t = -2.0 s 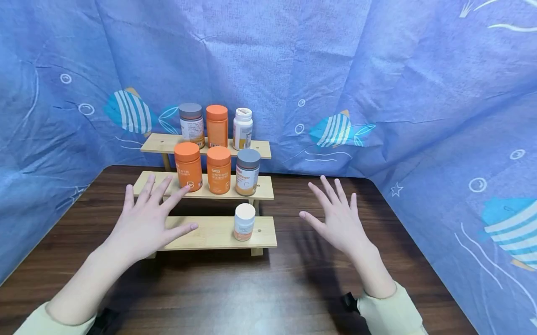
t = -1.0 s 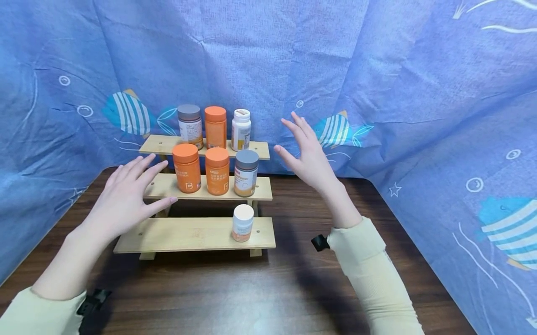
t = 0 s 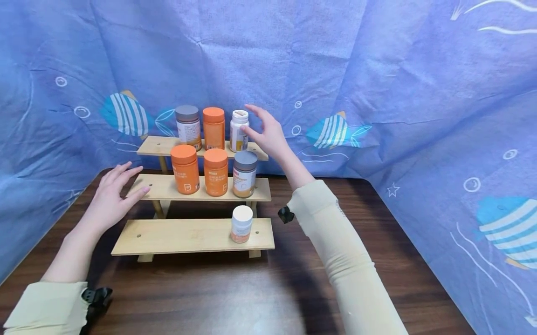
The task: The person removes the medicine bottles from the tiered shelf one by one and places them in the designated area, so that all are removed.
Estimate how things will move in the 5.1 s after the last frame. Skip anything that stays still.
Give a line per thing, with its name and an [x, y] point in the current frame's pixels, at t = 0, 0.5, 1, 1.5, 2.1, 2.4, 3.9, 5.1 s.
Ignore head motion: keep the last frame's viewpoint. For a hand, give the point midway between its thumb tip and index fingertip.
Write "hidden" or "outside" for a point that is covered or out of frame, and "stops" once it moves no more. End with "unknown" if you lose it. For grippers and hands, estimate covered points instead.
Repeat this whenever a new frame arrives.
small white bottle with yellow label: [239, 131] [240, 131] [240, 132] [247, 132] [262, 135] [269, 138] [292, 172] [294, 178]
left hand: [142, 178] [141, 176] [145, 186] [144, 186] [146, 188] stops
right hand: [243, 115] [238, 117] [241, 118] [249, 117] [266, 119] [274, 123] [297, 164] [299, 170]

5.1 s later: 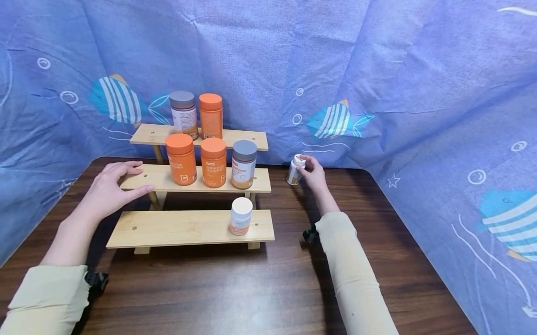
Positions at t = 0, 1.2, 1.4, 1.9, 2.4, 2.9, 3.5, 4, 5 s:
right hand: [299, 162] [297, 143] [294, 136] [280, 114] [259, 99] [235, 93] [210, 99] [205, 103] [215, 100]

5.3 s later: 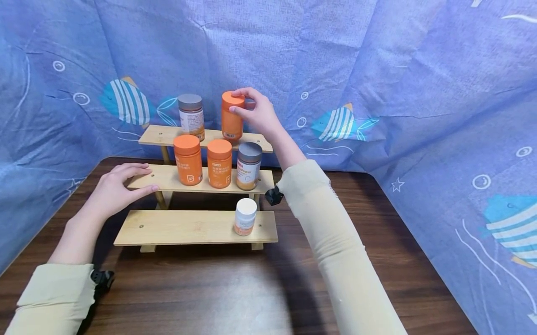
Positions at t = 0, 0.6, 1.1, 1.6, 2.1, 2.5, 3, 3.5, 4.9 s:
orange bottle with orange lid: [232, 115] [254, 109] [281, 108] [308, 113] [326, 120] [333, 128] [334, 139] [331, 151] [316, 173]
right hand: [230, 100] [254, 92] [283, 90] [313, 95] [334, 104] [340, 114] [341, 127] [337, 141] [322, 165]

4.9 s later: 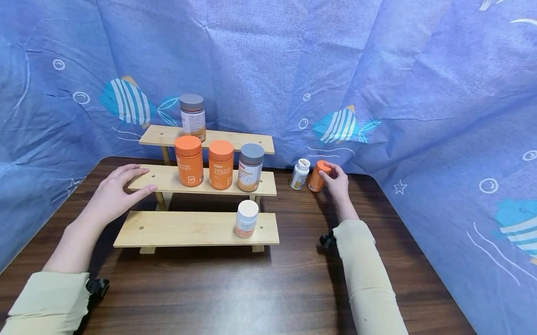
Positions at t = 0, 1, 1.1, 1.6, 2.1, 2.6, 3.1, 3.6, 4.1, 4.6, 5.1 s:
right hand: [324, 167] [328, 155] [328, 153] [324, 139] [314, 125] [295, 108] [269, 95] [246, 88] [221, 89] [203, 98] [192, 100]

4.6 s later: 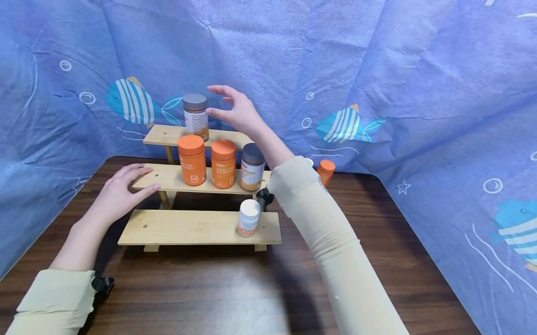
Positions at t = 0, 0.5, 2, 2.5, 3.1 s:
gray-lidded bottle with white and orange label: [196, 116] [196, 117] [204, 118] [210, 111] [226, 102]
right hand: [205, 97] [194, 100] [197, 101] [205, 90] [221, 80]

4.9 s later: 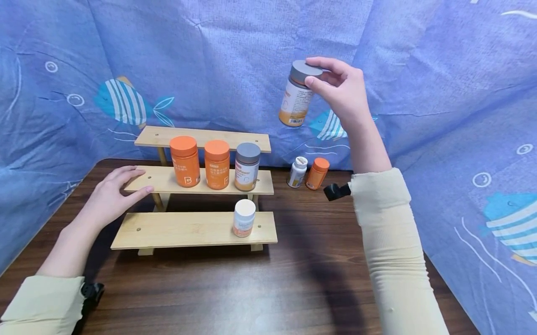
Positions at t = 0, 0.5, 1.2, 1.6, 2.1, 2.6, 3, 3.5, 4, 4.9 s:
gray-lidded bottle with white and orange label: [299, 94] [318, 104] [343, 130] [353, 141] [357, 152] [350, 160] [346, 167] [340, 174] [335, 176] [335, 177]
right hand: [307, 70] [330, 82] [357, 113] [366, 126] [370, 138] [361, 149] [355, 157] [349, 163] stops

